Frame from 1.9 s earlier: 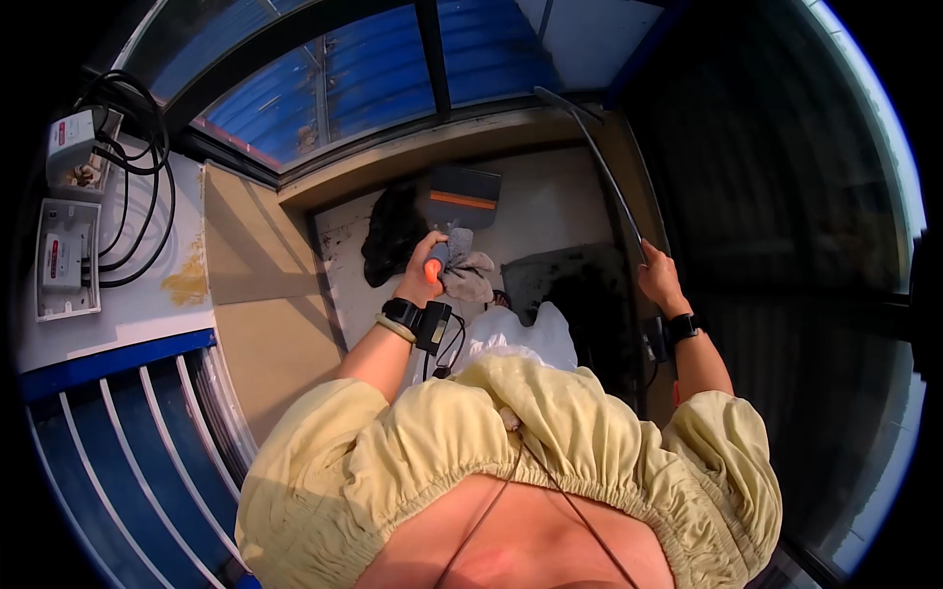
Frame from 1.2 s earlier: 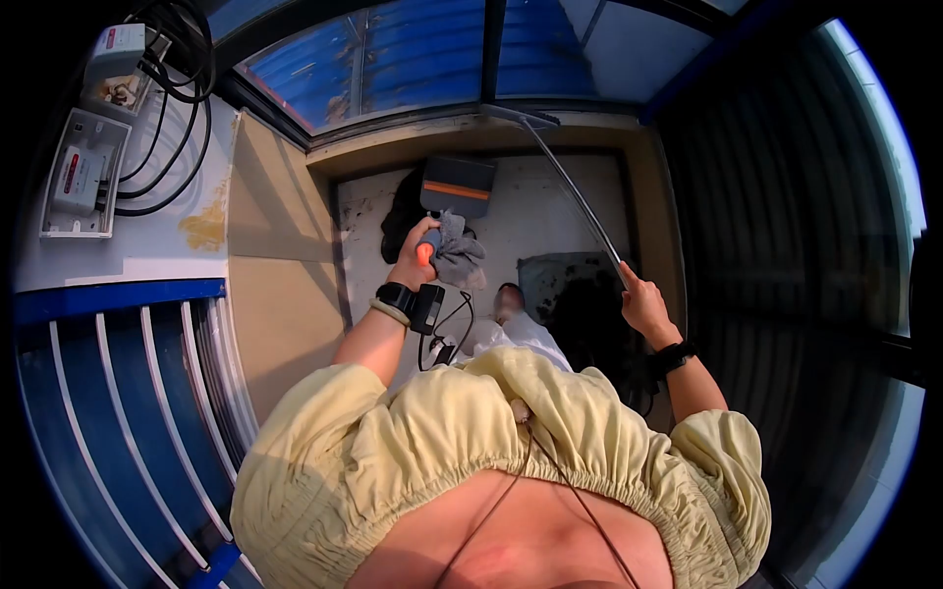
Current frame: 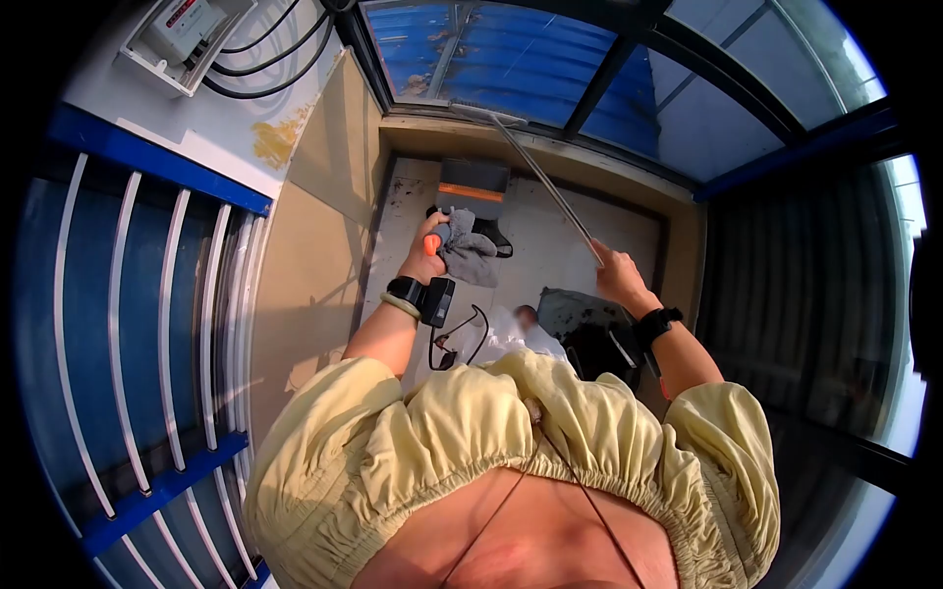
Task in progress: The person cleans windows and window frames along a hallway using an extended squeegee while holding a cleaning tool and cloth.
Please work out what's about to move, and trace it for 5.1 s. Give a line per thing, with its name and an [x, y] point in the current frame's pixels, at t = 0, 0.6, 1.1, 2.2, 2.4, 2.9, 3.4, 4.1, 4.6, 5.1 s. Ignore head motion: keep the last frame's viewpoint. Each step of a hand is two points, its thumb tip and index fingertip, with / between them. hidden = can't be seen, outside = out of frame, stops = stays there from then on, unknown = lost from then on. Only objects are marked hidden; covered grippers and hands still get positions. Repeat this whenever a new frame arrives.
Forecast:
long-handled grey broom: [541, 175] [451, 164] [466, 187] [578, 234] [625, 285] [666, 249] [710, 217] [802, 356] [811, 318] [754, 314]
grey and orange long-handled dustpan: [470, 191] [392, 178] [406, 183] hidden hidden hidden hidden hidden [589, 372] [567, 373]
grey cleaning cloth: [469, 250] [405, 231] [411, 239] hidden hidden hidden hidden hidden [509, 415] [502, 427]
left hand: [447, 214]/[458, 216] [379, 198]/[391, 202] [388, 206]/[399, 211] unknown
right hand: [600, 269]/[593, 240] [512, 224]/[501, 205] [537, 265]/[524, 236] [619, 371]/[627, 334] [631, 422]/[646, 391] [614, 499]/[638, 479] [667, 419]/[694, 387] [714, 458]/[737, 436] [758, 414]/[778, 388] [705, 446]/[727, 418]

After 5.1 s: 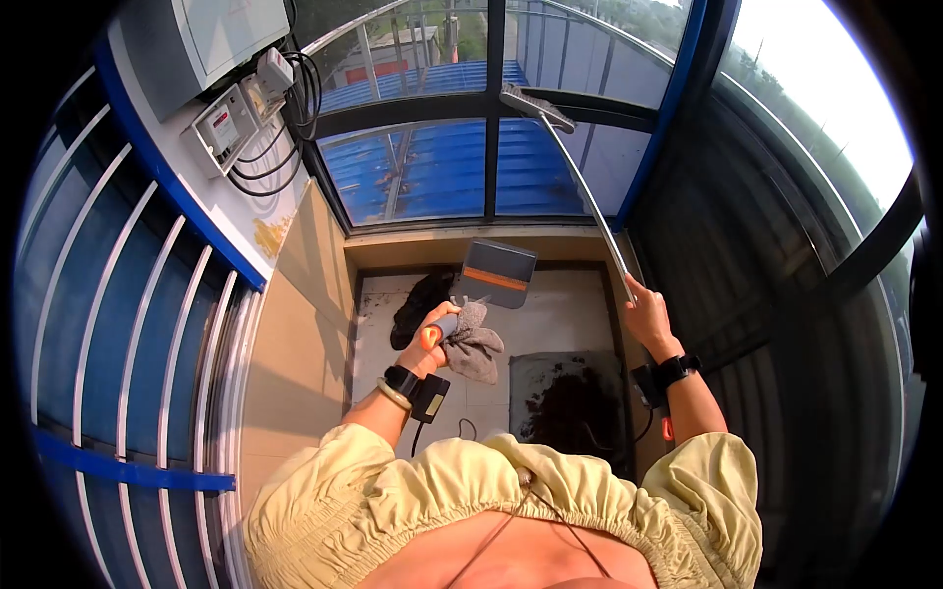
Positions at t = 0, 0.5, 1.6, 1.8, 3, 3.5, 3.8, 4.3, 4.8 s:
long-handled grey broom: [586, 196] [447, 280] [380, 510] [392, 452] [404, 568] outside outside [381, 560] [337, 549]
grey and orange long-handled dustpan: [495, 277] [410, 342] [348, 571] [364, 573] outside outside outside outside outside
grey cleaning cloth: [470, 343] [417, 414] outside outside outside outside outside outside outside
left hand: [458, 307]/[468, 311] [400, 387]/[409, 393] outside outside outside outside outside outside outside
right hand: [631, 303]/[629, 273] [547, 366]/[540, 344] [557, 528]/[529, 519] [563, 506]/[543, 484] [583, 576]/[559, 575] [492, 588]/outside outside [498, 524]/[465, 527] [375, 492]/[360, 496]

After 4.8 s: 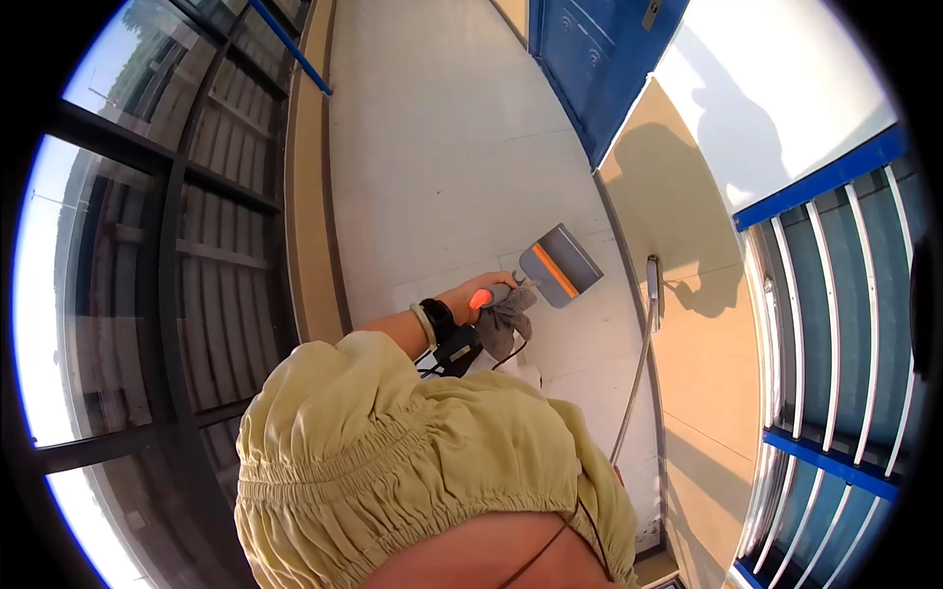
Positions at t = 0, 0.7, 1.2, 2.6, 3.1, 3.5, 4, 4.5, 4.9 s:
long-handled grey broom: [639, 371] [576, 199] [444, 204] [404, 261] [402, 105] [397, 85] [442, 36] [453, 8] [413, 14]
grey and orange long-handled dustpan: [557, 268] [469, 212] [425, 270] [458, 239] [434, 186] [419, 126] [409, 79] [399, 34] [380, 27]
grey cleaning cloth: [504, 321] [502, 284] [491, 302] [520, 235] [485, 180] [456, 139] [427, 92] [405, 46] [392, 30]
left hand: [509, 281]/[514, 290] [486, 267]/[498, 272] [460, 306]/[469, 301] [498, 258]/[500, 251] [455, 192]/[462, 185] [431, 147]/[438, 138] [412, 90]/[421, 85] [391, 44]/[397, 41] [380, 31]/[386, 27]
right hand: [597, 483]/[615, 466] [680, 267]/[668, 244] [542, 143]/[518, 147] [431, 195]/[418, 213] [464, 48]/[449, 57] [473, 33]/[458, 40] [507, 23]/[501, 23] [494, 8]/[495, 7] outside

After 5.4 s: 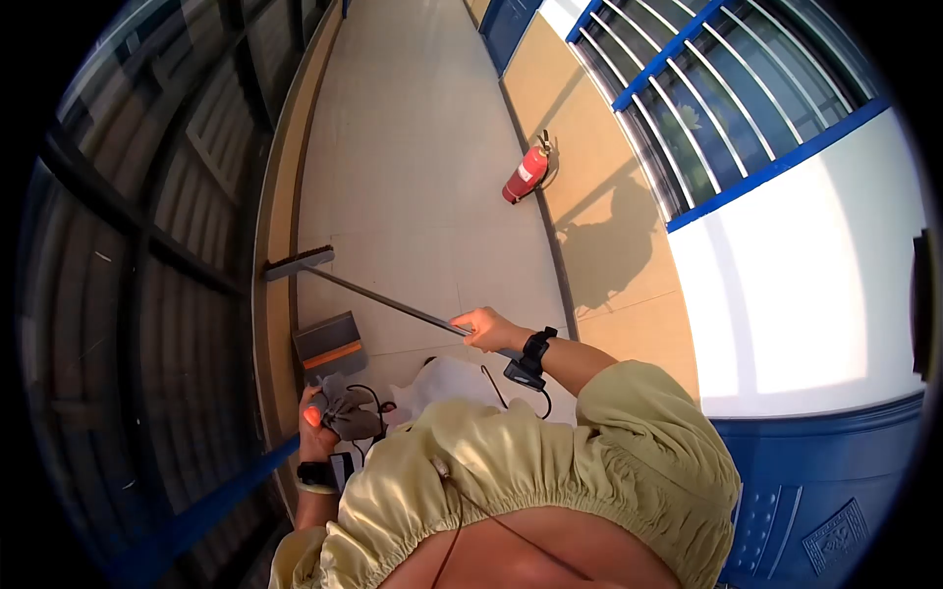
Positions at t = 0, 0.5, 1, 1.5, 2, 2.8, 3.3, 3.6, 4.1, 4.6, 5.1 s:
long-handled grey broom: [386, 300] [447, 138] [459, 74] [524, 26] [557, 17] [571, 31] [586, 34] [590, 41] [580, 39] [609, 32] [569, 18]
grey and orange long-handled dustpan: [330, 350] [354, 146] [393, 41] [445, 23] [475, 8] [478, 10] [468, 13] [466, 23] [476, 13] stops
grey cleaning cloth: [351, 412] [346, 185] [379, 59] [428, 27] [455, 5] [461, 6] [455, 8] [452, 19] [454, 8] [461, 6] [463, 4]
left hand: [314, 386]/[328, 380] [321, 160]/[335, 162] [373, 44]/[380, 49] [429, 16]/[433, 20] [464, 0]/[465, 3] [475, 6]/[474, 7] [469, 8]/[467, 8] [467, 18]/[465, 17] [470, 8]/[468, 9] [475, 6]/[474, 5] [478, 4]/[475, 4]
right hand: [469, 340]/[450, 322] [492, 186]/[487, 176] [481, 101]/[482, 102] [518, 45]/[526, 46] [549, 26]/[557, 29] [508, 9]/[526, 21] [546, 20]/[563, 31] [554, 22]/[572, 34] [529, 15]/[546, 29] [546, 12]/[566, 22] outside/[520, 5]

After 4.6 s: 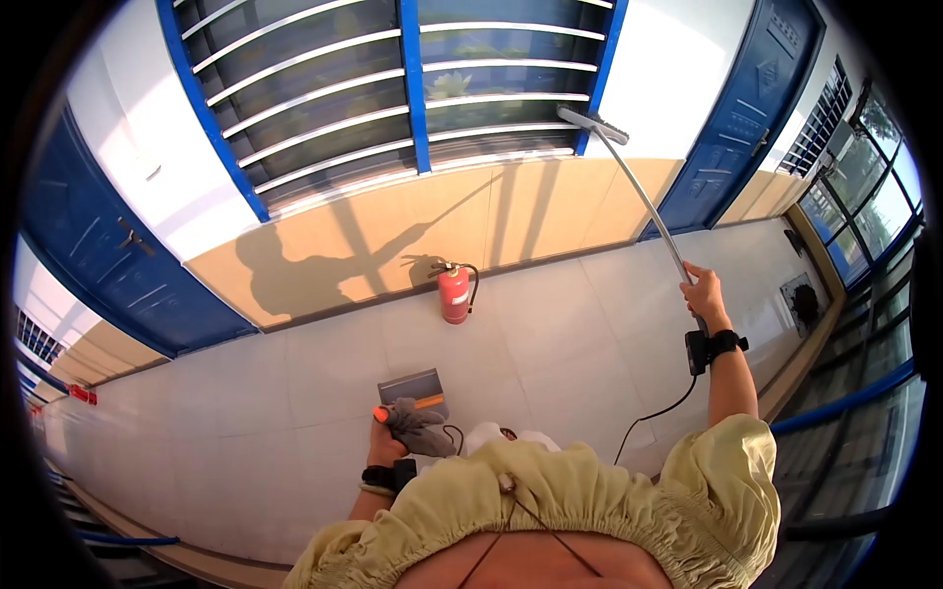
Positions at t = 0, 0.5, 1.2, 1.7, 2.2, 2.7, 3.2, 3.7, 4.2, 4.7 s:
long-handled grey broom: [644, 200] [578, 238] [558, 203] [654, 167] [541, 178] [319, 184] [424, 192] [391, 228] [330, 269] [321, 354]
grey and orange long-handled dustpan: [413, 396] [418, 397] [407, 384] [411, 380] [409, 376] [358, 404] [323, 422] [335, 418] [344, 426] [263, 475]
grey cleaning cloth: [421, 428] [420, 427] [413, 414] [418, 413] [410, 410] [376, 433] [351, 449] [359, 447] [358, 456] [288, 493]
left hand: [392, 402]/[402, 406] [391, 399]/[401, 405] [390, 385]/[401, 389] [393, 379]/[405, 383] [384, 383]/[393, 385] [348, 410]/[358, 412] [317, 427]/[331, 426] [327, 427]/[340, 426] [326, 441]/[338, 437] [262, 487]/[270, 480]
right hand: [684, 287]/[684, 264] [649, 346]/[644, 319] [636, 314]/[632, 282] [688, 277]/[690, 246] [642, 319]/[637, 284] [440, 258]/[421, 226] [542, 317]/[535, 281] [503, 322]/[490, 291] [445, 314]/[426, 292] [395, 379]/[387, 365]

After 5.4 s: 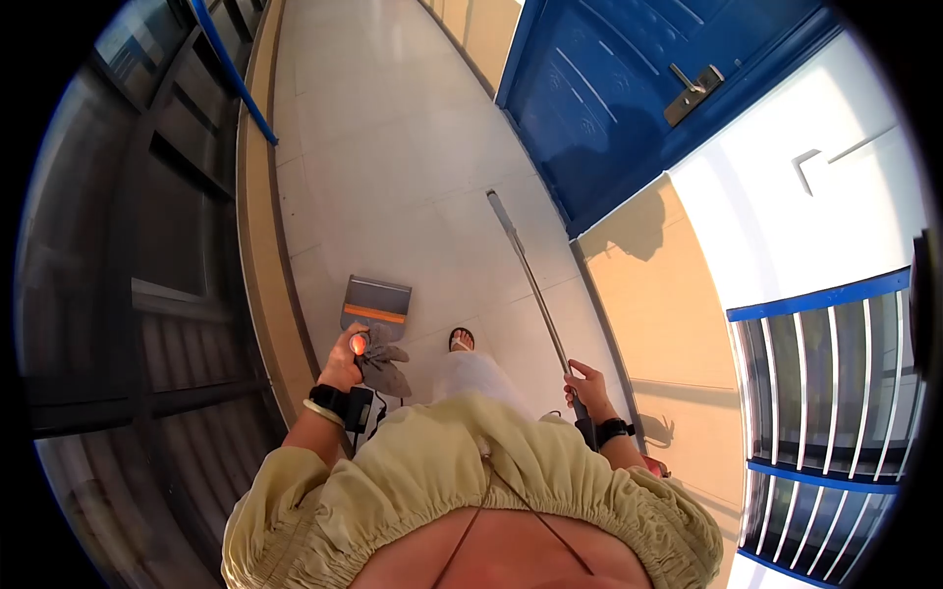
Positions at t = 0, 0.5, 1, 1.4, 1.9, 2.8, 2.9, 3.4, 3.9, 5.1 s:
long-handled grey broom: [539, 299] [527, 195] [347, 126] [303, 73] [292, 46] outside outside outside outside outside
grey and orange long-handled dustpan: [376, 309] [348, 199] [299, 158] [281, 103] [275, 62] [283, 17] [284, 15] outside outside outside
grey cleaning cloth: [385, 365] [361, 236] [324, 167] [302, 105] [289, 63] [292, 18] [291, 15] outside outside outside
left hand: [363, 322]/[377, 327] [328, 216]/[341, 216] [299, 162]/[308, 155] [278, 109]/[287, 101] [272, 67]/[276, 62] [277, 22]/[281, 17] [278, 19]/[281, 15] outside outside outside
right hand: [566, 375]/[569, 359] [572, 251]/[571, 234] [428, 126]/[418, 123] [352, 59]/[345, 63] [337, 30]/[332, 36] outside outside outside outside outside

